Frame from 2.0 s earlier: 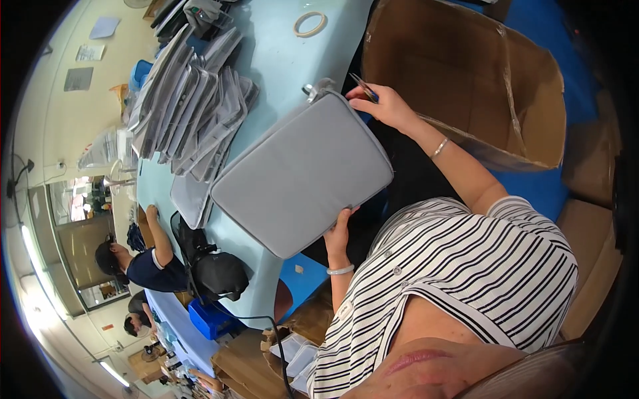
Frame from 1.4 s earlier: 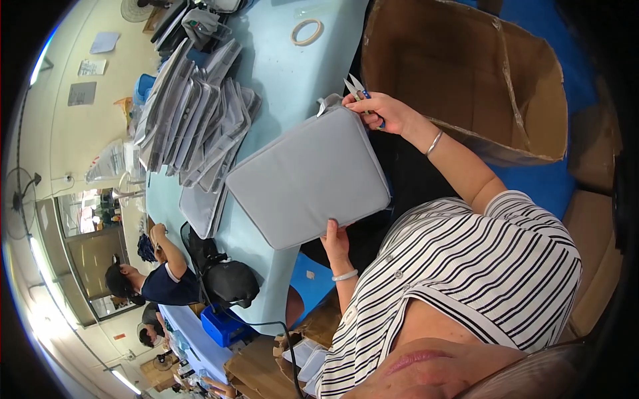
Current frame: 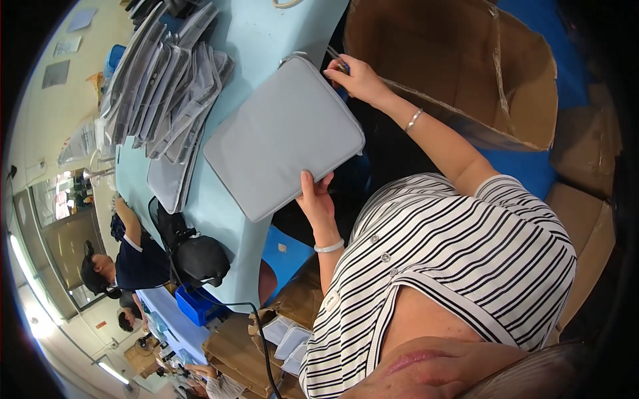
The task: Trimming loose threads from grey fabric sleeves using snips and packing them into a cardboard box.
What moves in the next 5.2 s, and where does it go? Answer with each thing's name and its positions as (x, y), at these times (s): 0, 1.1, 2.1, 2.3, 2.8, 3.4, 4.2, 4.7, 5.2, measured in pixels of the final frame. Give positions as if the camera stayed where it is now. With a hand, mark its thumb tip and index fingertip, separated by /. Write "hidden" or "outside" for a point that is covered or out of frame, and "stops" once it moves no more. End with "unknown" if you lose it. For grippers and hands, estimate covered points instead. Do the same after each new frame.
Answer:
grey zippered fabric sleeve: (286, 138) (299, 133) (249, 171) (246, 175) (237, 193) (237, 193) (250, 178) (255, 171) (258, 169)
thread snips with blue and green handles: (339, 62) (364, 80) (310, 116) (306, 114) (322, 101) (302, 198) (298, 211) stops
left hand: (305, 172)/(295, 160) (307, 178)/(298, 163) (244, 211)/(232, 208) (246, 212)/(229, 212) (282, 236)/(273, 234) (294, 221)/(289, 223) (292, 224)/(290, 226) stops
right hand: (329, 73)/(336, 74) (360, 77)/(365, 74) (303, 124)/(305, 118) (297, 126)/(298, 121) (309, 117)/(301, 98) (309, 200)/(294, 191) (306, 210)/(299, 203) stops

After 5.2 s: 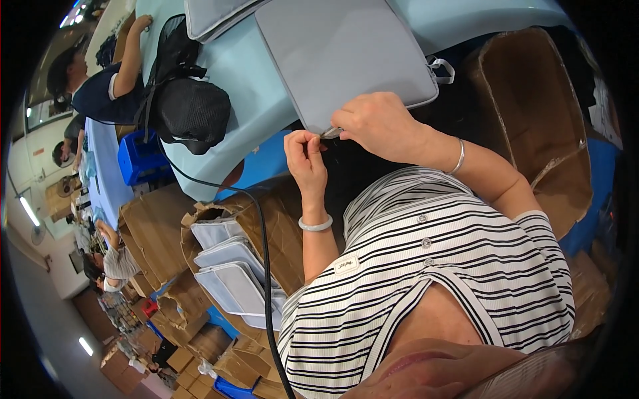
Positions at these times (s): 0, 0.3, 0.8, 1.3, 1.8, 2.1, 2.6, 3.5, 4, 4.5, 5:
grey zippered fabric sleeve: (343, 60) (343, 59) (343, 50) (325, 54) (318, 57) (339, 67) (348, 28) (348, 22) stops
thread snips with blue and green handles: (337, 130) (359, 116) (445, 62) (399, 88) (402, 102) (434, 93) (411, 72) (334, 68) (328, 72) (326, 71) (333, 62)
left hand: (315, 135)/(314, 137) (300, 141)/(306, 147) (394, 120)/(397, 102) (349, 136)/(355, 127) (349, 127)/(345, 114) (314, 137)/(307, 117) (313, 94)/(293, 77) (316, 79)/(298, 68) (322, 81)/(301, 67) stops
right hand: (346, 134)/(350, 125) (361, 124)/(358, 107) (435, 67)/(441, 54) (390, 98)/(390, 83) (393, 107)/(392, 100) (417, 95)/(419, 86) (401, 80)/(402, 60) (348, 69)/(338, 58) (347, 64)/(334, 61) (338, 55)/(341, 55) (346, 60)/(336, 51)

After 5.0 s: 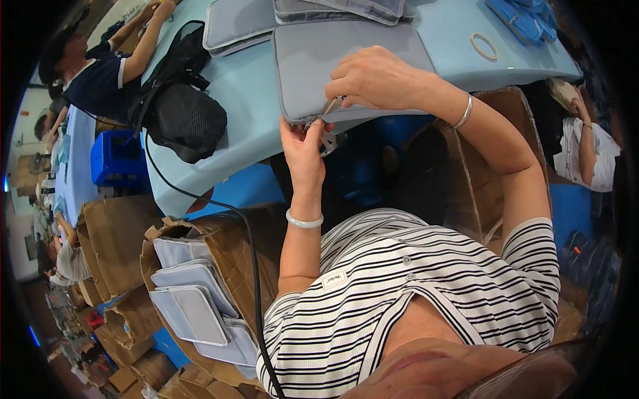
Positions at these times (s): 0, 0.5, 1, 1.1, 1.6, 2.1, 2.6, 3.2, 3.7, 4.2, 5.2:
thread snips with blue and green handles: (335, 103) (329, 108) (327, 110) (331, 107) (361, 103) (331, 110) (325, 115) (337, 103) (357, 106) (355, 110) (329, 119)
left hand: (320, 120)/(303, 102) (321, 121)/(301, 101) (321, 122)/(301, 101) (321, 121)/(302, 102) (316, 118)/(301, 105) (313, 120)/(302, 106) (315, 120)/(301, 105) (315, 120)/(302, 106) (318, 124)/(283, 108) (314, 125)/(309, 124) (313, 126)/(308, 126)
right hand: (347, 104)/(341, 94) (345, 100)/(345, 97) (341, 100)/(342, 97) (344, 103)/(342, 96) (364, 109)/(357, 93) (345, 108)/(347, 104) (342, 106)/(346, 105) (346, 105)/(341, 96) (354, 116)/(354, 99) (353, 118)/(352, 102) (345, 119)/(346, 119)

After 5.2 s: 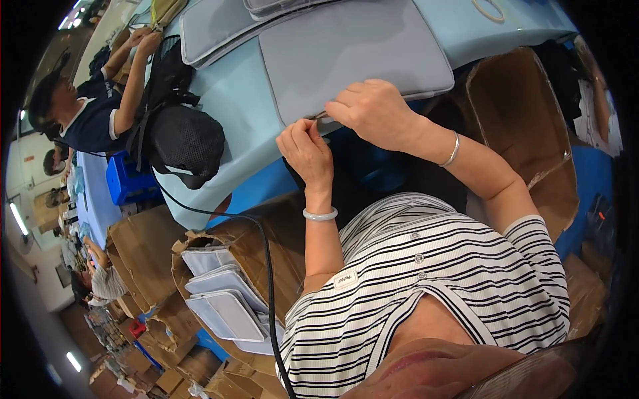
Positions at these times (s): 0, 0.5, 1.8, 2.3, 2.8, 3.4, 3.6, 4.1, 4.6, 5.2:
grey zippered fabric sleeve: (351, 60) (350, 59) (354, 57) (358, 55) (354, 58) (351, 76) (351, 77) (304, 60) (338, 88) (340, 92)
thread snips with blue and green handles: (327, 114) (401, 88) (346, 121) (351, 119) (476, 75) (452, 99) (452, 105) (471, 88) (443, 91) (425, 95)
left hand: (314, 121)/(309, 123) (319, 136)/(301, 133) (327, 125)/(310, 113) (326, 126)/(310, 114) (295, 121)/(277, 117) (283, 148)/(274, 134) (283, 151)/(277, 137) (262, 149)/(243, 133) (279, 148)/(293, 131) (271, 160)/(274, 150)
right hand: (345, 112)/(346, 112) (392, 100)/(392, 78) (365, 121)/(368, 121) (373, 121)/(375, 118) (467, 65)/(462, 71) (434, 106)/(431, 90) (435, 113)/(432, 97) (454, 91)/(449, 69) (431, 87)/(417, 88) (405, 106)/(407, 94)

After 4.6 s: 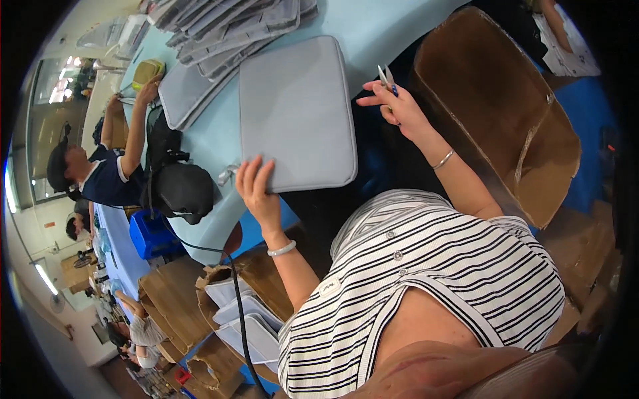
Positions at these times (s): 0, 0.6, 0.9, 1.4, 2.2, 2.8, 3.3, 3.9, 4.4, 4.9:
grey zippered fabric sleeve: (297, 115) (299, 117) (302, 115) (307, 121) (363, 112) (511, 79) (471, 85) (451, 92) (451, 92) hidden
thread snips with blue and green handles: (389, 83) (374, 93) (375, 104) (395, 86) (456, 89) (544, 114) (484, 89) (482, 109) (474, 100) (434, 16)
left hand: (263, 179)/(268, 162) (260, 191)/(262, 182) (253, 187)/(259, 177) (249, 186)/(256, 179) (248, 150)/(253, 134) (195, 333)/(65, 237) (179, 379)/outside unknown
right hand: (375, 84)/(367, 89) (357, 110)/(359, 99) (358, 122)/(363, 111) (376, 98)/(374, 91) (442, 98)/(440, 85) (531, 104)/(539, 100) (483, 93)/(485, 91) (473, 109)/(473, 107) (465, 101)/(463, 99) (414, 16)/(409, 15)

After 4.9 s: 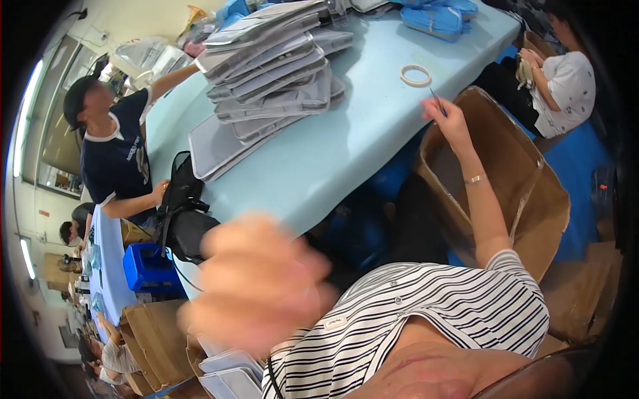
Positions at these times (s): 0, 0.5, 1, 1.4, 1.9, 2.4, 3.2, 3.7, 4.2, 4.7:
thread snips with blue and green handles: (439, 104) (384, 50) (305, 1) (430, 75) (404, 119) (378, 152) (342, 213) (344, 210) (333, 210) (329, 210)
inside-out grey sleeve with light blue pockets: (262, 22) (223, 37) (210, 32) (288, 113) (291, 182) (283, 187) (282, 187) (282, 185) (286, 186) hidden
left hand: (296, 360)/(299, 364) (410, 356)/(453, 338) (221, 220)/(225, 210) (223, 167)/(258, 145) (246, 213)/(255, 199) (299, 225)/(304, 227) (295, 221)/(290, 224) (307, 221)/(304, 222) (307, 220)/(304, 222) unknown
right hand: (423, 104)/(419, 102) (243, 28)/(242, 16) (282, 4)/outside (418, 69)/(413, 68) (391, 122)/(381, 120) (369, 157)/(362, 151) (342, 222)/(337, 211) (345, 218)/(339, 206) (330, 216)/(331, 207) (328, 218)/(329, 209)

